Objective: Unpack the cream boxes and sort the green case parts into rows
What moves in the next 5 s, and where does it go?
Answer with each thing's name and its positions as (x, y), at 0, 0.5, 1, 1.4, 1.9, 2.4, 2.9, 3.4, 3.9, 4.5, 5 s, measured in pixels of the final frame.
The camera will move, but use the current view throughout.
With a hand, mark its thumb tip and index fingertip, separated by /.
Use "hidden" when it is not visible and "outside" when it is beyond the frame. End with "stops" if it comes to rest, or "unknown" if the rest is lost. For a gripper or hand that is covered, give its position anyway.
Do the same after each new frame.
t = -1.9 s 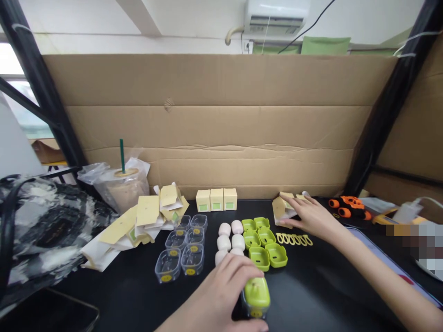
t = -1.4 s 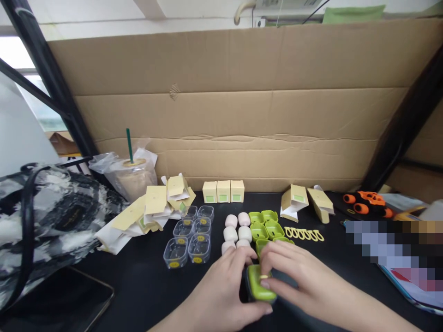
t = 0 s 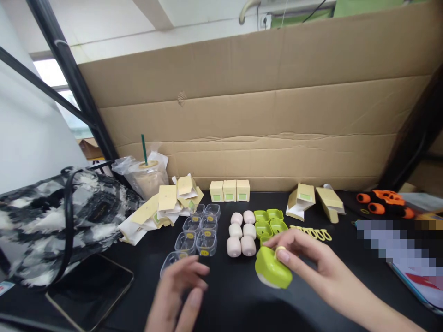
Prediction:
green case lid: (273, 267) (274, 254) (267, 269) (272, 274) (283, 284) (303, 245) (300, 237) (288, 227) (266, 247) (263, 254) (263, 257)
white egg-shaped insert: (266, 279) (263, 279) (261, 278) (264, 283) (267, 303) (243, 198) (242, 204) (240, 207) stops
yellow loop: (280, 250) (285, 245) (286, 253) (287, 260) (288, 269) hidden hidden hidden (278, 243) (271, 251) (272, 252)
left hand: (199, 278)/(194, 255) (275, 255)/(266, 251) (282, 289)/(268, 240) (285, 298)/(262, 233) (288, 327)/(268, 250) (249, 197)/(247, 194) (250, 209)/(248, 207) (260, 202)/(260, 201) (274, 250)/(271, 242) (275, 256)/(266, 250) (274, 264)/(270, 256)
right hand: (279, 250)/(278, 260) (286, 259)/(273, 243) (288, 293)/(265, 269) (295, 299)/(270, 279) (295, 314)/(274, 266) (301, 268)/(302, 227) (300, 258)/(299, 220) (286, 245)/(291, 217) (276, 261)/(275, 246) (272, 252)/(273, 258) (272, 261)/(265, 253)

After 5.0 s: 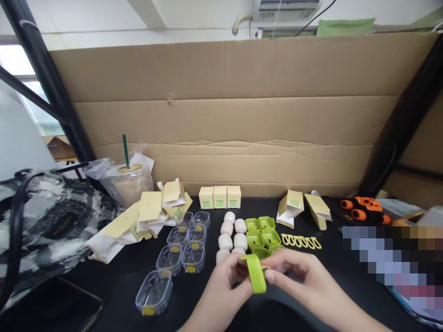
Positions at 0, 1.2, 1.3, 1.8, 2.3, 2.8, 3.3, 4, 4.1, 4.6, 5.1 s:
green case lid: (256, 274) (251, 217) stops
yellow loop: (266, 268) (269, 323) (268, 321) (262, 303) (325, 240) (320, 244) stops
cream box with green label: (234, 196) (234, 196) (234, 196) (234, 196) (234, 196) (234, 196) (233, 198) (259, 255) (262, 270) (255, 272) (242, 251)
left hand: (268, 283)/(263, 272) (280, 329)/(265, 301) (283, 326)/(264, 297) (273, 293)/(247, 275) (284, 309)/(263, 292) (279, 316)/(267, 298) (274, 321)/(269, 304) (249, 270)/(255, 236) (250, 284)/(262, 248) (244, 287)/(259, 247) (232, 263)/(245, 248)
right hand: (266, 280)/(259, 270) (248, 210)/(248, 207) (249, 209)/(249, 205) (266, 314)/(252, 304) (322, 242)/(320, 239) (320, 244)/(311, 235) (229, 194)/(228, 187) (277, 258)/(266, 234) (278, 275)/(266, 252) (276, 279)/(277, 256) (283, 286)/(267, 280)

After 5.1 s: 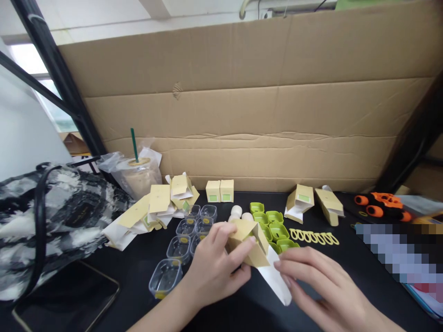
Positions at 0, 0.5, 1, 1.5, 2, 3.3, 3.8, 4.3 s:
cream box with green label: (249, 243) (257, 246) (253, 236) (234, 218) (246, 233) (252, 268) (319, 178) (314, 192)
clear case base: hidden hidden (262, 262) (290, 251) (275, 301) hidden (279, 306) (279, 306)
green case lid: hidden hidden (270, 253) (305, 246) (281, 289) hidden (281, 288) (281, 288)
yellow loop: hidden hidden hidden (324, 243) (282, 280) hidden (283, 280) (283, 280)
left hand: (239, 255)/(253, 241) (247, 266)/(261, 268) (241, 258)/(259, 266) (224, 231)/(232, 222) (241, 231)/(224, 209) (257, 246)/(242, 235) (244, 231)/(246, 233) (257, 257)/(255, 259)
right hand: (291, 279)/(275, 273) (284, 265)/(271, 256) (287, 271)/(278, 273) (315, 244)/(324, 249) (291, 273)/(285, 272) (276, 294)/(268, 305) (333, 192)/(316, 186) (319, 194)/(317, 188)

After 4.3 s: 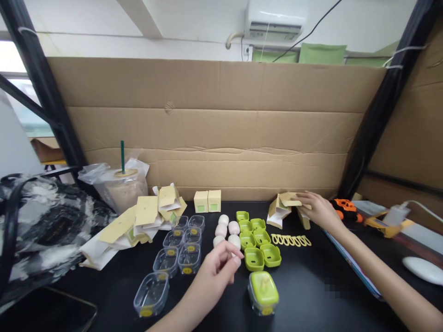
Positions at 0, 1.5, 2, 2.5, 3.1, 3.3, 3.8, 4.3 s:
green case lid: (264, 288) (265, 283) (265, 267) (248, 267) (253, 277) (252, 278) (256, 267) (290, 237)
pale pink egg-shaped insert: hidden hidden (258, 279) (241, 277) (248, 290) (246, 291) (247, 279) (243, 223)
yellow loop: (265, 280) (272, 268) (277, 251) (268, 254) (258, 258) (257, 258) (262, 258) hidden
left hand: (243, 260)/(242, 263) (265, 324)/(255, 277) (247, 253)/(267, 276) (261, 280)/(252, 247) (268, 302)/(251, 243) (270, 303)/(253, 244) (262, 289)/(240, 240) (253, 229)/(242, 215)
right hand: (295, 202)/(294, 197) (271, 267)/(270, 278) (275, 254)/(270, 260) (258, 288)/(257, 268) (269, 298)/(281, 312) (267, 301)/(270, 295) (261, 290)/(249, 255) (286, 245)/(291, 227)

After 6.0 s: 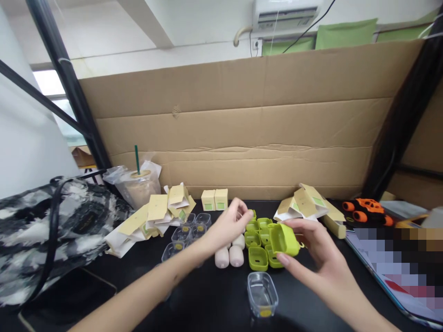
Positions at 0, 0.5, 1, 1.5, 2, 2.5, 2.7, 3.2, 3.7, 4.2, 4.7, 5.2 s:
green case lid: (284, 240) (250, 252) (253, 269) (253, 269) (254, 274) (261, 280) (269, 231) (262, 211) (261, 214) stops
yellow loop: (301, 245) (263, 254) (262, 266) hidden hidden hidden (245, 253) (256, 271) (252, 264) (300, 250) (329, 241) (325, 240)
left hand: (251, 215)/(250, 216) (257, 253)/(263, 249) (261, 278)/(258, 267) (262, 280)/(258, 266) (260, 279)/(257, 273) (256, 273)/(253, 272) (244, 254)/(237, 259) (253, 269)/(244, 270) (251, 262)/(243, 264) (253, 271)/(248, 257) (264, 315)/(262, 289) (262, 322)/(266, 283)
right hand: (279, 251)/(285, 226) (267, 263)/(260, 250) (262, 267)/(269, 279) (265, 272)/(269, 283) (267, 274)/(271, 288) (259, 287)/(246, 262) (270, 240)/(263, 217) (259, 211)/(256, 207) (257, 236)/(246, 230) (276, 242)/(276, 246) (316, 237)/(318, 236) (317, 232)/(316, 233)

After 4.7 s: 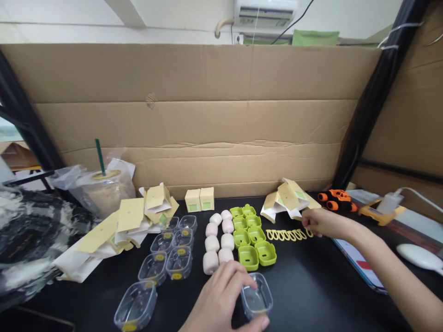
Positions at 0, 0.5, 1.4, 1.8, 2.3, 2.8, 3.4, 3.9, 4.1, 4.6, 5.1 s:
clear case base: (136, 306) (136, 306) (132, 317) (139, 315) (136, 305) stops
clear case base: (256, 296) (256, 302) (173, 315) (162, 307) (165, 292) stops
cream box with green label: (207, 198) (207, 198) (207, 198) (207, 198) (206, 201) (228, 215) (237, 246) (236, 249) (241, 257) (241, 253) (236, 242)
green case with yellow loop: hidden hidden hidden hidden hidden hidden hidden (243, 253) (246, 257) (254, 266) (258, 270)
left hand: (258, 321)/(255, 292) (257, 329)/(259, 286) (102, 308)/(112, 282) (121, 291)/(135, 265) (122, 295)/(124, 270) unknown
right hand: (299, 229)/(300, 228) (300, 224)/(299, 226) outside/(186, 329) (169, 323)/(174, 312) (198, 198)/(197, 190) (233, 224)/(225, 200) (269, 272)/(273, 255) (265, 278)/(250, 271) (262, 266)/(254, 262) (268, 280)/(264, 284) (270, 290)/(262, 285)

